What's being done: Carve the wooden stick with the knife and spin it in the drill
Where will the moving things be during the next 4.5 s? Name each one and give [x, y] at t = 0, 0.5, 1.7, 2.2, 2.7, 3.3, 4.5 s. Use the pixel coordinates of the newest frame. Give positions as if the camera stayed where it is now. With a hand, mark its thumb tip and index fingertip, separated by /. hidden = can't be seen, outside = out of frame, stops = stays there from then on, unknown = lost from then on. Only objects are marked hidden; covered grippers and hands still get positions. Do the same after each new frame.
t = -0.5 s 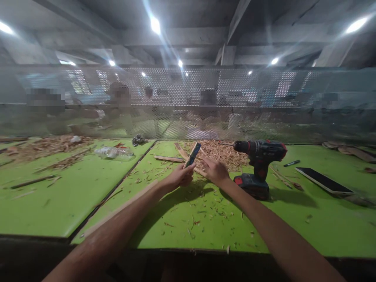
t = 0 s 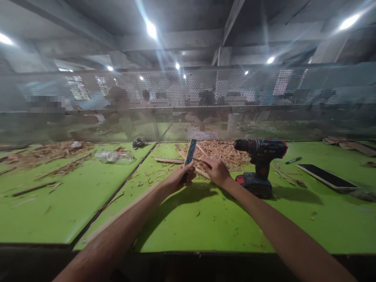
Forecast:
flat wooden stick with blue patterned face: [189, 159] [188, 159] [190, 164] [185, 159] [182, 157] [180, 156] [190, 159]
small carving knife: [200, 163] [197, 166] [208, 154] [220, 153] [211, 158] [205, 160] hidden
left hand: [195, 162]/[189, 173] [198, 168]/[191, 172] [197, 178]/[188, 176] [190, 172]/[181, 172] [188, 160]/[185, 168] [182, 155]/[181, 155] [195, 171]/[190, 170]

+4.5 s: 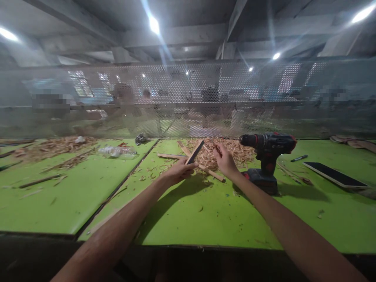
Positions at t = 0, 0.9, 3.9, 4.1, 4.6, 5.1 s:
flat wooden stick with blue patterned face: [193, 155] [183, 152] hidden [196, 157] [196, 159] [197, 156]
left hand: [199, 167]/[193, 166] [192, 159]/[186, 162] unknown

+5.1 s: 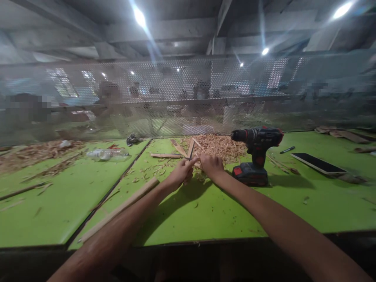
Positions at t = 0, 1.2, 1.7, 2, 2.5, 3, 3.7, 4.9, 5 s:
small carving knife: [196, 159] [192, 153] [199, 142] [197, 147] [192, 157] [192, 152] [209, 141] [194, 147] [195, 148]
left hand: [199, 158]/[189, 169] [194, 155]/[186, 163] stops
right hand: [200, 160]/[201, 160] [196, 153]/[197, 152] [207, 145]/[206, 145] [214, 145]/[216, 145] [197, 158]/[198, 160] [197, 153]/[198, 153] [214, 145]/[216, 147] [201, 148]/[201, 148] unknown

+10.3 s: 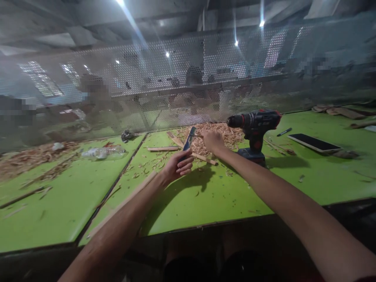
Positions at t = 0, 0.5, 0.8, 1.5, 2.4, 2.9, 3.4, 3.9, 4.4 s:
flat wooden stick with blue patterned face: [187, 143] [188, 145] [189, 145] [186, 144] [180, 139] [183, 141] [174, 151] [168, 171] [165, 191]
small carving knife: [199, 136] [197, 141] [198, 139] [193, 142] [196, 126] [192, 133] [192, 137] [192, 143] [192, 150]
left hand: [192, 150]/[187, 155] [192, 151]/[185, 156] [192, 152]/[186, 156] [191, 150]/[183, 156] [186, 146]/[177, 154] [187, 147]/[180, 153] [179, 160]/[167, 173] [175, 179]/[167, 192] [174, 204]/[169, 213]
right hand: [205, 137]/[205, 139] [203, 139]/[202, 140] [205, 138]/[204, 139] [202, 140]/[201, 141] [199, 131]/[202, 133] [198, 132]/[199, 133] [200, 135]/[203, 139] [190, 149]/[190, 152] [194, 153]/[197, 156]

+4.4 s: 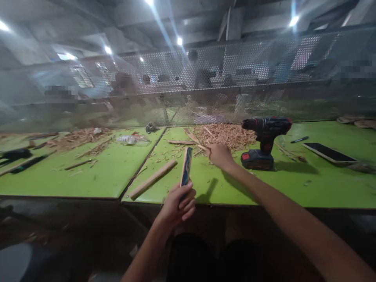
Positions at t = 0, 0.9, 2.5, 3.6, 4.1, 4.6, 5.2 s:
flat wooden stick with blue patterned face: [186, 172] [190, 191] [189, 223] [196, 216] [189, 225] [196, 218] [201, 213]
small carving knife: [207, 146] hidden hidden [207, 178] [223, 154] [205, 198] [209, 186]
left hand: [193, 182]/[188, 189] [199, 207]/[195, 213] [193, 238]/[191, 246] [206, 234]/[201, 240] [195, 253]/[196, 259] [205, 239]/[202, 248] [211, 233]/[207, 239]
right hand: [208, 149]/[210, 152] [221, 148]/[223, 150] [218, 154]/[220, 157] [212, 171]/[214, 174] [228, 156]/[227, 156] [212, 191]/[214, 195] [218, 178]/[216, 180]

